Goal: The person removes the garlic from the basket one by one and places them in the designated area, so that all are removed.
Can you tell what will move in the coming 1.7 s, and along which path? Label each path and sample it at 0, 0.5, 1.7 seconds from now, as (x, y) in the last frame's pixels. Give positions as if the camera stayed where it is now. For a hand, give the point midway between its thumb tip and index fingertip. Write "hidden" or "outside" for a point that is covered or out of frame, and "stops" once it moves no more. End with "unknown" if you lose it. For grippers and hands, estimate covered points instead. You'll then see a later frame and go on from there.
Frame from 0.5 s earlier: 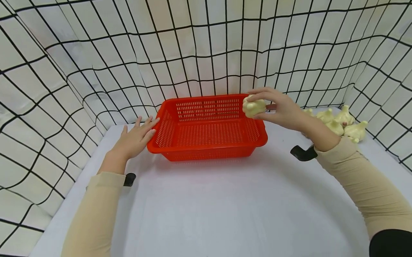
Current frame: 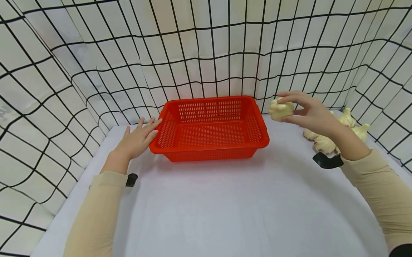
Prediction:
pale garlic bulb: (281, 109) (316, 111) (383, 125)
right hand: (271, 113) (306, 113) (376, 118)

